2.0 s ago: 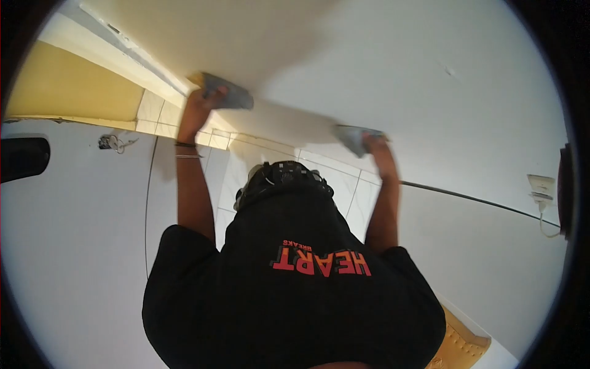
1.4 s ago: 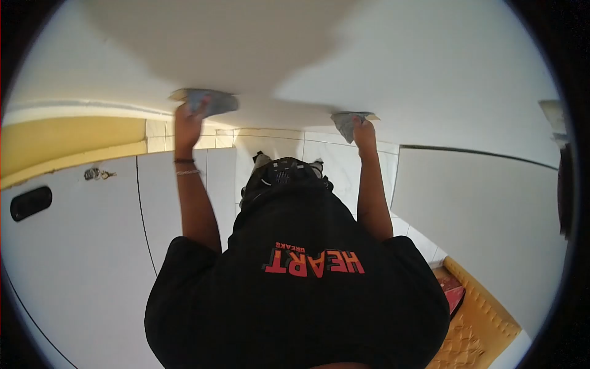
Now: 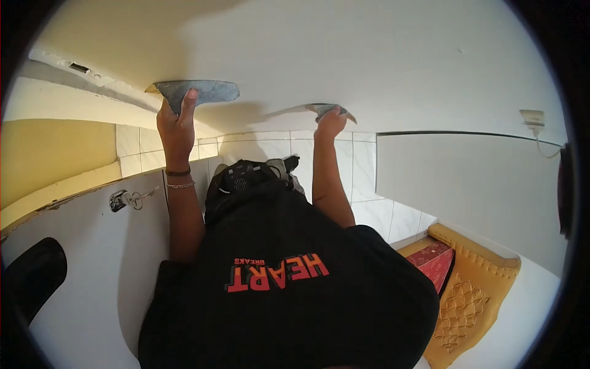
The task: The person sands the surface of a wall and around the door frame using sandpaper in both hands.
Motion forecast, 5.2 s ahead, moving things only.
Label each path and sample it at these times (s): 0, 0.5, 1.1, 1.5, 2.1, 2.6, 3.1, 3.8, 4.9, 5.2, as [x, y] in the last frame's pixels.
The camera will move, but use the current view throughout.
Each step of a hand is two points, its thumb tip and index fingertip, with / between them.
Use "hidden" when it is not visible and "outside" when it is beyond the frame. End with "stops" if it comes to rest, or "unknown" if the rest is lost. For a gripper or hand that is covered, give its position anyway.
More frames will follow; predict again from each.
folded gray sandpaper sheet: [192, 92] [195, 92] [194, 92] [194, 91] [194, 92] [195, 92] [197, 94] [319, 96] [252, 110] [246, 103]
folded gray sandpaper sheet: [329, 112] [306, 112] [313, 113] [314, 113] [335, 125] [325, 102] [321, 113] [376, 111] [374, 93] [314, 107]
left hand: [194, 90]/[188, 89] [195, 90]/[190, 91] [194, 91]/[189, 90] [194, 90]/[190, 90] [195, 91]/[189, 89] [195, 90]/[188, 87] [185, 93]/[190, 95] [327, 97]/[304, 107] [248, 105]/[240, 108] [249, 103]/[239, 112]
right hand: [335, 106]/[325, 104] [314, 105]/[308, 106] [319, 105]/[320, 113] [318, 104]/[320, 113] [336, 117]/[334, 125] [337, 95]/[332, 99] [321, 109]/[326, 114] [386, 101]/[385, 112] [395, 79]/[384, 91] [316, 101]/[326, 106]

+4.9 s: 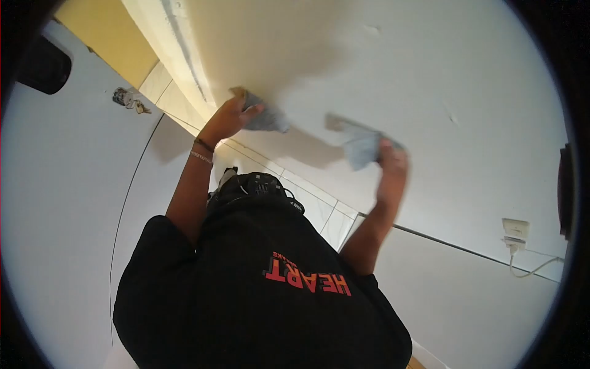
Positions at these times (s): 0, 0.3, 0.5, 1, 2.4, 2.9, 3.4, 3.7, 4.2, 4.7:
folded gray sandpaper sheet: [261, 112] [260, 106] [230, 76] [199, 115] [148, 28] [191, 92] [162, 32] [197, 93] [171, 42] [161, 27]
folded gray sandpaper sheet: [365, 145] [312, 143] [316, 137] [327, 150] [354, 143] [355, 140] stops
left hand: [260, 105]/[253, 106] [262, 106]/[251, 110] [225, 63]/[224, 71] [204, 109]/[205, 110] [176, 49]/[159, 23] [205, 107]/[194, 90] [177, 56]/[170, 37] [207, 104]/[204, 95] [188, 68]/[181, 50] [175, 52]/[171, 32]
right hand: [388, 139]/[375, 148] [316, 138]/[323, 149] [334, 126]/[333, 140] [341, 152]/[338, 151] [378, 145]/[378, 164] [378, 142]/[377, 161] [381, 144]/[376, 151] [380, 142]/[379, 165] [382, 142]/[383, 167] [381, 144]/[376, 155]

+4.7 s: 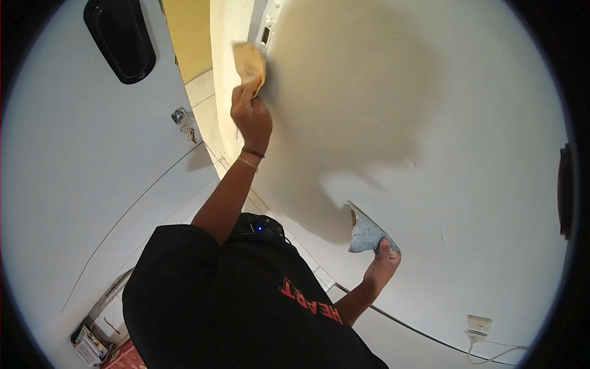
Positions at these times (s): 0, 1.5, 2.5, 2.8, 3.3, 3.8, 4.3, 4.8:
folded gray sandpaper sheet: [251, 65] [247, 80] [244, 100] [241, 132] [245, 88] [246, 64] [246, 85] [263, 7]
left hand: [252, 97]/[258, 77] [247, 103]/[251, 93] [249, 118]/[248, 111] [248, 143]/[247, 137] [253, 116]/[251, 93] [256, 99]/[254, 68] [253, 110]/[250, 82] [269, 43]/[269, 16]

